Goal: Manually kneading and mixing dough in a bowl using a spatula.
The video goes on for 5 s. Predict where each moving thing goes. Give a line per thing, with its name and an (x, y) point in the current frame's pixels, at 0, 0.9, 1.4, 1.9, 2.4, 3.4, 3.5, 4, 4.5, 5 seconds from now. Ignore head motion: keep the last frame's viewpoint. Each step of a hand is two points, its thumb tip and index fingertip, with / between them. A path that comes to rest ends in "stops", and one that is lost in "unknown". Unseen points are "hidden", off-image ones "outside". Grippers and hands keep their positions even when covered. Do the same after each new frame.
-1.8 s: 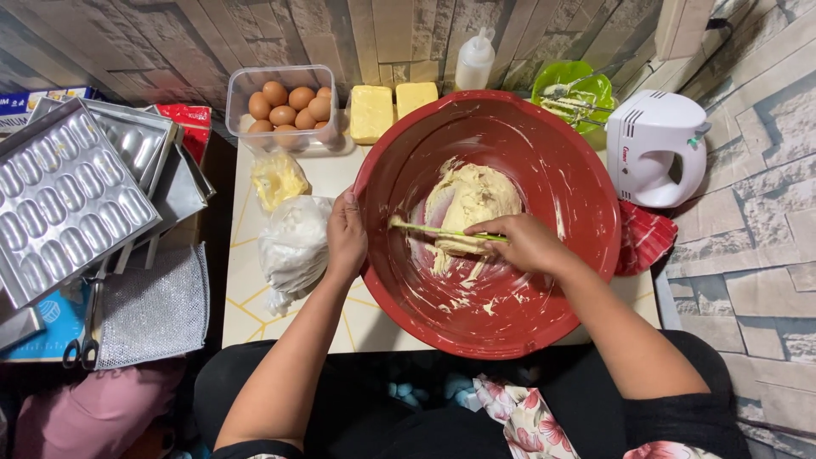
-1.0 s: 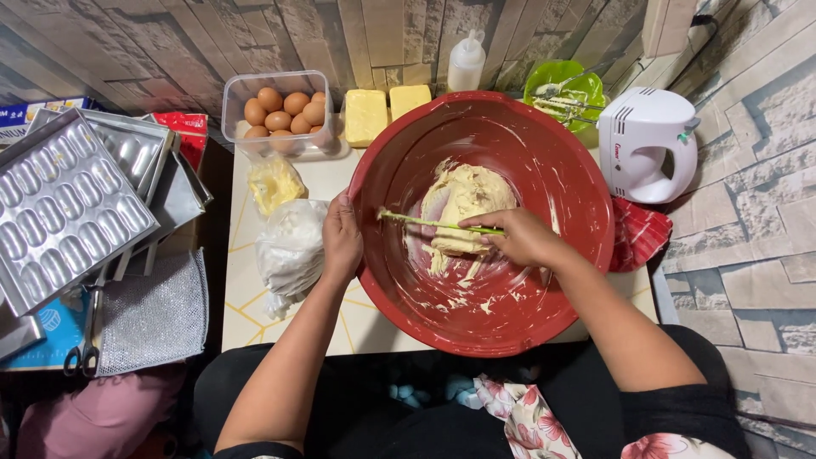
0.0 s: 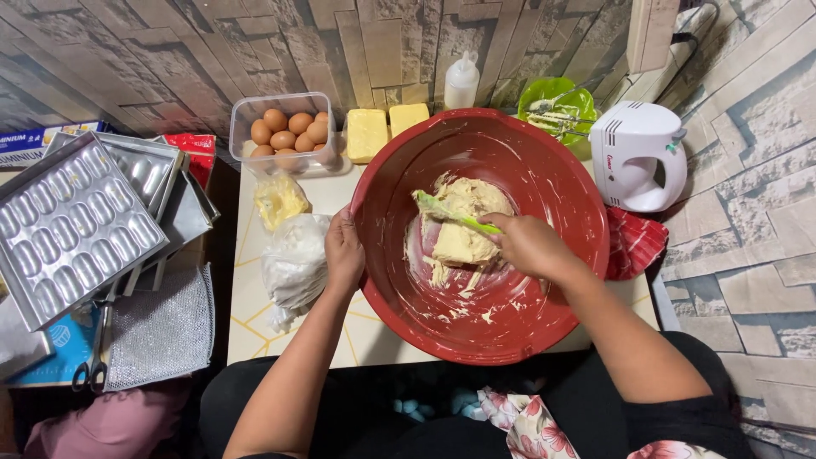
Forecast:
large red mixing bowl: (481, 236) (476, 235) (483, 237) (485, 236) (472, 236) (464, 241) stops
green spatula: (456, 215) (439, 219) (453, 218) (451, 212) (485, 205) (527, 223) (522, 216) (467, 185) (430, 266) (542, 226)
pale yellow dough: (469, 221) (467, 216) (466, 218) (466, 217) (458, 223) (456, 228) (455, 227) (450, 225) (451, 233) (451, 234)
left hand: (344, 210)/(356, 201) (342, 220)/(350, 211) (358, 249)/(355, 243) (351, 233)/(366, 235) (334, 225)/(350, 234) (334, 233)/(334, 212) (337, 228)/(334, 207) (345, 229)/(337, 205) (339, 227)/(335, 205) (338, 229)/(335, 210)
right hand: (494, 243)/(479, 227) (480, 259)/(467, 248) (498, 259)/(485, 250) (485, 261)/(474, 244) (530, 218)/(520, 212) (585, 250)/(578, 249) (573, 242)/(559, 231) (499, 187)/(488, 185) (468, 295)/(470, 290) (587, 268)/(566, 249)

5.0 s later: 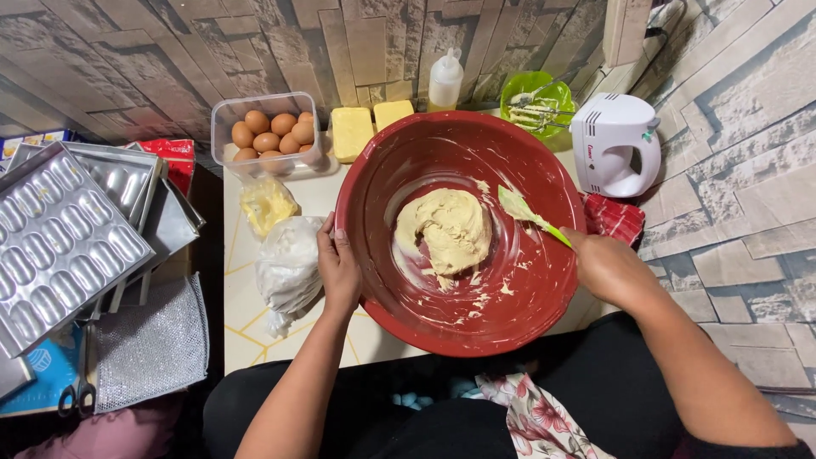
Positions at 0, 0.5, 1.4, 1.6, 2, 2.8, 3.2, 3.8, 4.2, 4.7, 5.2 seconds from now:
large red mixing bowl: (462, 233) (461, 235) (462, 235) (462, 235) (462, 234) (465, 236) (467, 237) (468, 237) (478, 221) (482, 218) (486, 217)
green spatula: (533, 217) (468, 199) (485, 285) (518, 279) (465, 286) (474, 200) (532, 240) (481, 247) (489, 250) (492, 246) (480, 240)
pale yellow dough: (446, 229) (445, 229) (441, 244) (441, 243) (443, 241) (446, 233) (447, 234) (443, 235) (452, 226) (459, 222) (460, 218)
left hand: (334, 231)/(330, 212) (336, 232)/(332, 213) (332, 232)/(331, 219) (333, 231)/(333, 218) (335, 229)/(329, 209) (336, 229)/(334, 209) (339, 230)/(339, 214) (333, 232)/(334, 221) (354, 238)/(350, 225) (360, 234)/(353, 221) (365, 229)/(357, 217)
right hand: (578, 254)/(556, 237) (500, 208)/(488, 208) (552, 304)/(531, 294) (594, 301)/(555, 287) (507, 304)/(485, 298) (515, 215)/(507, 212) (591, 249)/(574, 240) (503, 253)/(494, 255) (505, 276)/(502, 259) (523, 261)/(519, 265) (508, 255)/(507, 266)

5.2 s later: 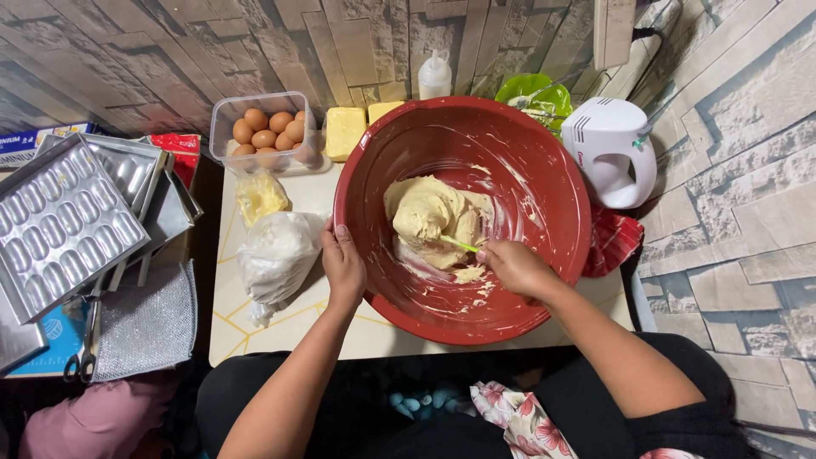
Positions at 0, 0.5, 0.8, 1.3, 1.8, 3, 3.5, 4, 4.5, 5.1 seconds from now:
green spatula: (459, 244) (466, 208) (470, 194) (509, 153) (530, 209) (483, 185) (441, 247) (479, 205) (426, 210) (435, 291)
pale yellow dough: (436, 221) (439, 216) (441, 212) (441, 218) (441, 218) (443, 209) (434, 220) (431, 219) (435, 216) (420, 222)
left hand: (338, 225)/(335, 214) (344, 223)/(338, 212) (347, 219)/(341, 209) (347, 219)/(341, 210) (353, 215)/(339, 204) (338, 225)/(334, 214) (348, 251)/(340, 239) (344, 244)/(330, 224) (344, 248)/(333, 225) (329, 217)/(325, 196)
right hand: (485, 261)/(486, 271) (499, 223)/(490, 235) (510, 216)/(502, 228) (544, 187)/(528, 200) (570, 232)/(572, 219) (526, 218)/(514, 210) (473, 291)/(471, 280) (517, 249)/(518, 239) (448, 265)/(445, 254) (476, 304)/(475, 301)

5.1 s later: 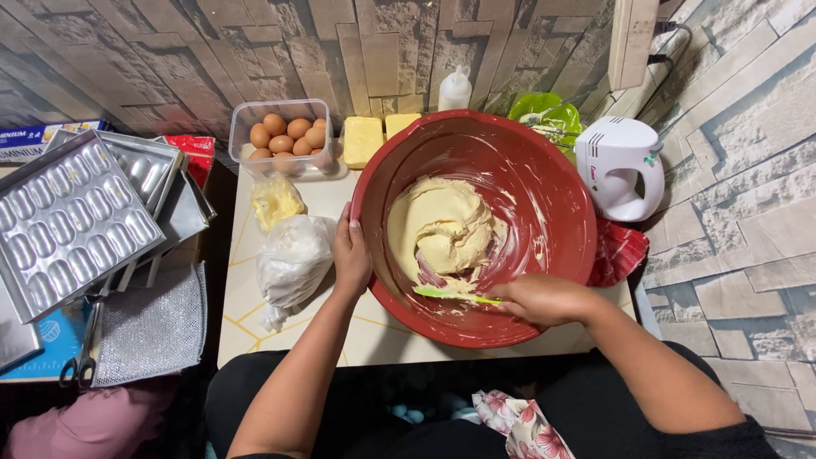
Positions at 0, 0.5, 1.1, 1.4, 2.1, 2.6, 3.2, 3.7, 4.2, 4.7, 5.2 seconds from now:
green spatula: (459, 295) (508, 208) (504, 190) (467, 203) (469, 297) (510, 208) (481, 219) (458, 260) (489, 220) (501, 197) (523, 163)
pale yellow dough: (445, 227) (445, 224) (452, 222) (452, 224) (454, 225) (455, 226) (453, 224) (448, 223) (452, 222) (456, 217) (459, 212)
left hand: (351, 221)/(347, 200) (359, 249)/(347, 233) (357, 226)/(355, 206) (359, 222)/(358, 202) (357, 211)/(359, 195) (365, 252)/(355, 235) (361, 249)/(353, 229) (346, 229)/(341, 208) (349, 208)/(344, 198) (356, 231)/(346, 215) (376, 234)/(347, 215)
right hand: (502, 307)/(498, 305) (547, 244)/(535, 229) (543, 220)/(529, 208) (504, 243)/(488, 233) (527, 307)/(508, 303) (553, 229)/(539, 223) (507, 240)/(502, 240) (485, 275)/(477, 271) (536, 240)/(523, 228) (549, 224)/(533, 212) (568, 201)/(564, 191)

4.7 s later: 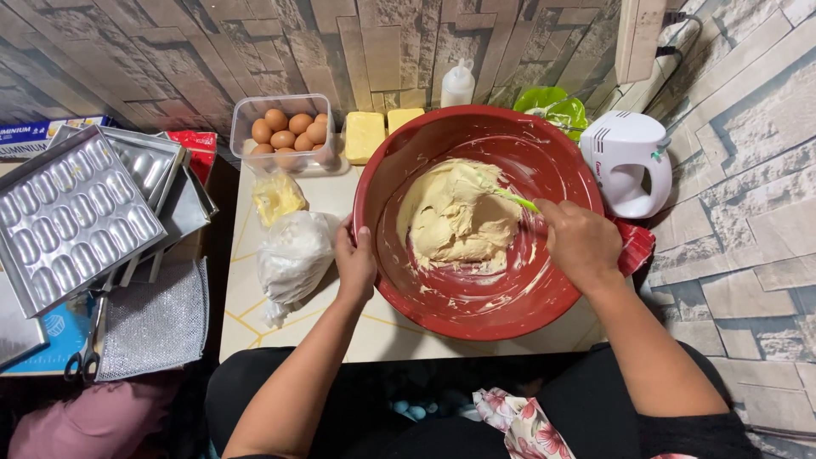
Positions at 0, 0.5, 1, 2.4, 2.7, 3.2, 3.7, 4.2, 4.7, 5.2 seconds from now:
green spatula: (505, 194) (528, 160) (519, 183) (547, 205) (533, 194) (475, 184) (450, 255) (544, 213) (498, 197) (432, 239)
pale yellow dough: (459, 214) (462, 209) (460, 211) (465, 216) (464, 214) (460, 222) (471, 222) (470, 235) stops
left hand: (358, 228)/(348, 211) (377, 231)/(349, 212) (375, 243)/(349, 226) (361, 215)/(350, 202) (373, 216)/(353, 197) (372, 219)/(354, 200) (367, 214)/(354, 197) (370, 246)/(352, 234) (360, 233)/(351, 212) (359, 230)/(352, 209)
right hand: (554, 221)/(538, 209) (573, 199)/(570, 188) (552, 229)/(543, 207) (577, 233)/(570, 223) (562, 226)/(554, 209) (512, 200)/(489, 189) (502, 283)/(485, 280) (584, 238)/(576, 237) (531, 209)/(523, 209) (475, 269)/(465, 264)

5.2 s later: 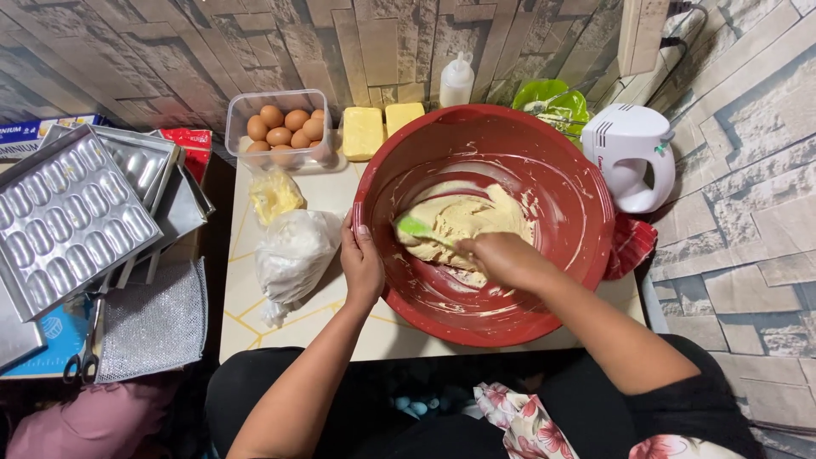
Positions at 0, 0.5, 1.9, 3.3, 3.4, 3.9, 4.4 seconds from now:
green spatula: (432, 235) (458, 285) (460, 204) (501, 197) (505, 188) (518, 171) (545, 148)
left hand: (358, 227)/(350, 206) (357, 211)/(353, 191) (360, 224)/(352, 199) (356, 225)/(352, 212) (359, 234)/(355, 221) (365, 215)/(366, 203) (365, 213)/(367, 201)
right hand: (475, 265)/(466, 260) (512, 302)/(499, 295) (485, 223)/(476, 218) (550, 225)/(545, 209) (558, 220)/(551, 206) (580, 205)/(571, 199) (596, 196)/(592, 181)

